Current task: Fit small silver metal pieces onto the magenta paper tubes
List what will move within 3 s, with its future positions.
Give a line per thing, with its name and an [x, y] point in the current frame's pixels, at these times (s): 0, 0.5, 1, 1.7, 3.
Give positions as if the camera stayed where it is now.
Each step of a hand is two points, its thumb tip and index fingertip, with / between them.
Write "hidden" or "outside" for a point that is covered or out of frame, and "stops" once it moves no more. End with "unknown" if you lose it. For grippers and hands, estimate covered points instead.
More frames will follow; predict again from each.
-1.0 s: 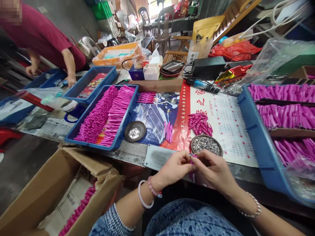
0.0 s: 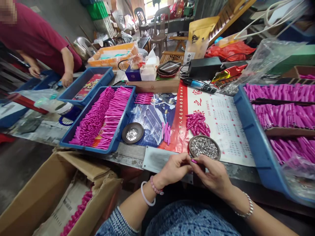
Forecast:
magenta tube piece: [194, 164] [194, 161] [203, 181] [192, 182] [187, 174]
left hand: [196, 169]/[192, 167] [201, 166]/[193, 164] [210, 168]/[203, 169] [190, 156]/[196, 167] unknown
right hand: [193, 162]/[195, 166] [193, 159]/[196, 164] [196, 156]/[203, 163] [192, 160]/[198, 168] [192, 155]/[188, 157]

